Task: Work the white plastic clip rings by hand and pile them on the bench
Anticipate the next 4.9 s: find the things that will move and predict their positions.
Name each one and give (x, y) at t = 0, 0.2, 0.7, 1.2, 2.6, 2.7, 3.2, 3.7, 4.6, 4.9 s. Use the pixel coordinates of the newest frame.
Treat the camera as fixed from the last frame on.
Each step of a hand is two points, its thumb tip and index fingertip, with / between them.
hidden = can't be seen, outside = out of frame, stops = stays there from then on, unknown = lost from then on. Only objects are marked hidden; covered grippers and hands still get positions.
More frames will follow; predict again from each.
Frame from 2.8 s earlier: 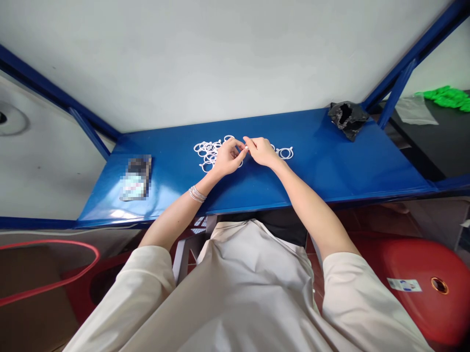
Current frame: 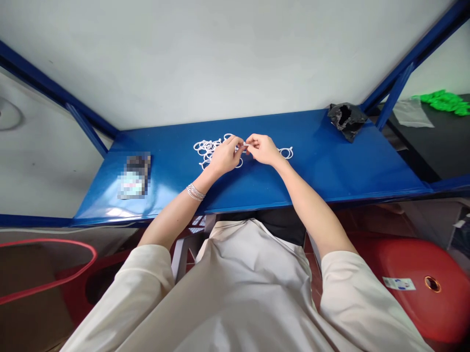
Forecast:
left hand: (243, 146)/(242, 147) (248, 148)/(244, 149) (254, 146)/(246, 154) (250, 144)/(248, 154) (245, 142)/(244, 142) (245, 142)/(243, 142) (246, 146)/(248, 142) (249, 147)/(249, 144) (247, 145)/(246, 142) (246, 145)/(244, 141)
right hand: (246, 147)/(246, 147) (245, 138)/(250, 147) (239, 124)/(256, 145) (244, 124)/(259, 143) (239, 126)/(245, 142) (238, 128)/(244, 144) (238, 128)/(247, 146) (244, 122)/(252, 146) (243, 126)/(256, 147) (251, 118)/(262, 143)

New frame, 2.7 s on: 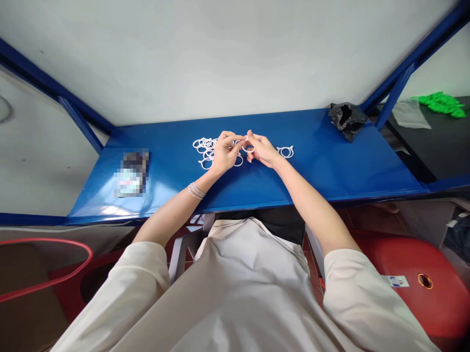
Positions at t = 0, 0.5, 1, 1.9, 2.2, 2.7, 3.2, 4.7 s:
white plastic clip ring: (286, 153) (286, 153) (286, 153) (286, 153) (286, 153) (286, 153) (286, 153) (249, 149)
right hand: (239, 126)/(244, 142) (239, 126)/(248, 144) (245, 120)/(253, 145) (244, 124)/(257, 146) (252, 116)/(263, 141) (239, 136)/(248, 151) (263, 127)/(266, 134) (245, 149)/(250, 147)

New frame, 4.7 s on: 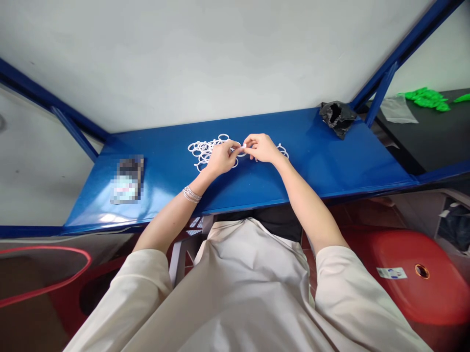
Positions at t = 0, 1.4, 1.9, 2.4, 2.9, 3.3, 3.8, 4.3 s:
white plastic clip ring: (242, 151) (239, 143) (238, 145) (238, 146) (243, 146) (237, 147) (238, 147) (235, 144)
left hand: (243, 148)/(240, 150) (238, 139)/(238, 144) (240, 143)/(239, 142) (240, 142)/(238, 144) (245, 147)/(244, 147) (245, 147)/(243, 146) (244, 147)/(240, 146) (238, 145)/(234, 145)
right hand: (239, 150)/(244, 148) (233, 133)/(244, 143) (233, 139)/(236, 140) (235, 140)/(236, 148) (236, 128)/(248, 151) (241, 122)/(250, 146) (231, 133)/(242, 149) (255, 130)/(263, 130)

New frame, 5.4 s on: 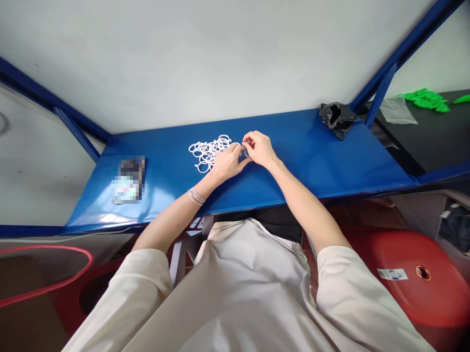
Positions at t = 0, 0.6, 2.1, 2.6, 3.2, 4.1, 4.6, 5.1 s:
left hand: (249, 158)/(244, 152) (242, 152)/(241, 153) (247, 145)/(244, 150) (247, 147)/(242, 148) (246, 149)/(244, 148) (244, 147)/(240, 148) (244, 148)/(243, 146) (242, 143)/(240, 145)
right hand: (245, 142)/(242, 143) (242, 131)/(244, 142) (240, 126)/(253, 147) (235, 129)/(253, 150) (237, 130)/(247, 151) (237, 126)/(241, 150) (234, 128)/(242, 152) (232, 133)/(238, 151)

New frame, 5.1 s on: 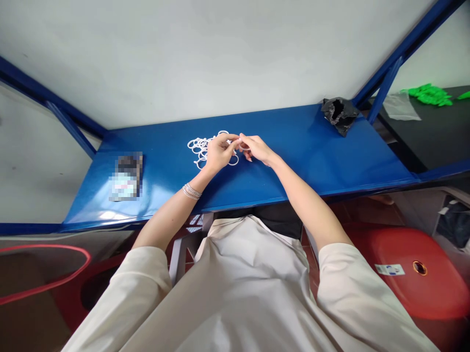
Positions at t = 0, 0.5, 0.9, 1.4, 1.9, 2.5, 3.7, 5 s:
white plastic clip ring: hidden hidden (269, 161) (269, 161) (269, 161) (270, 160) (240, 146) (239, 146)
left hand: (242, 140)/(240, 141) (242, 140)/(241, 141) (242, 140)/(240, 140) (243, 140)/(240, 140) (243, 144)/(240, 140) (239, 142)/(233, 141) (250, 149)/(244, 147) (252, 149)/(239, 145)
right hand: (232, 129)/(238, 147) (233, 129)/(242, 147) (240, 126)/(244, 142) (241, 122)/(250, 141) (236, 136)/(238, 145) (255, 153)/(258, 150) (237, 136)/(241, 140) (244, 136)/(239, 140)

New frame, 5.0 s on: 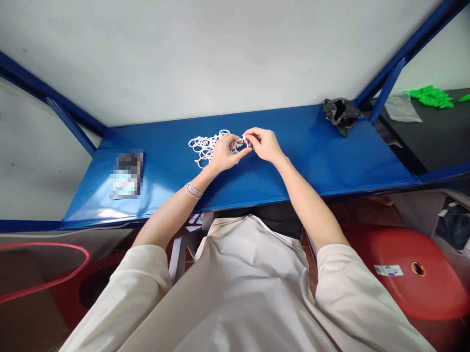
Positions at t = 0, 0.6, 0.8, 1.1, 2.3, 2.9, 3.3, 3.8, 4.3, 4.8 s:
left hand: (253, 148)/(240, 145) (249, 149)/(239, 144) (248, 150)/(238, 145) (249, 150)/(239, 147) (247, 139)/(242, 148) (250, 139)/(238, 152) (249, 140)/(246, 150) (250, 142)/(246, 150) (251, 145)/(246, 154) (250, 146)/(245, 147)
right hand: (245, 135)/(241, 139) (244, 139)/(239, 138) (244, 139)/(239, 138) (243, 139)/(240, 139) (238, 127)/(250, 141) (242, 115)/(255, 137) (242, 119)/(255, 140) unknown

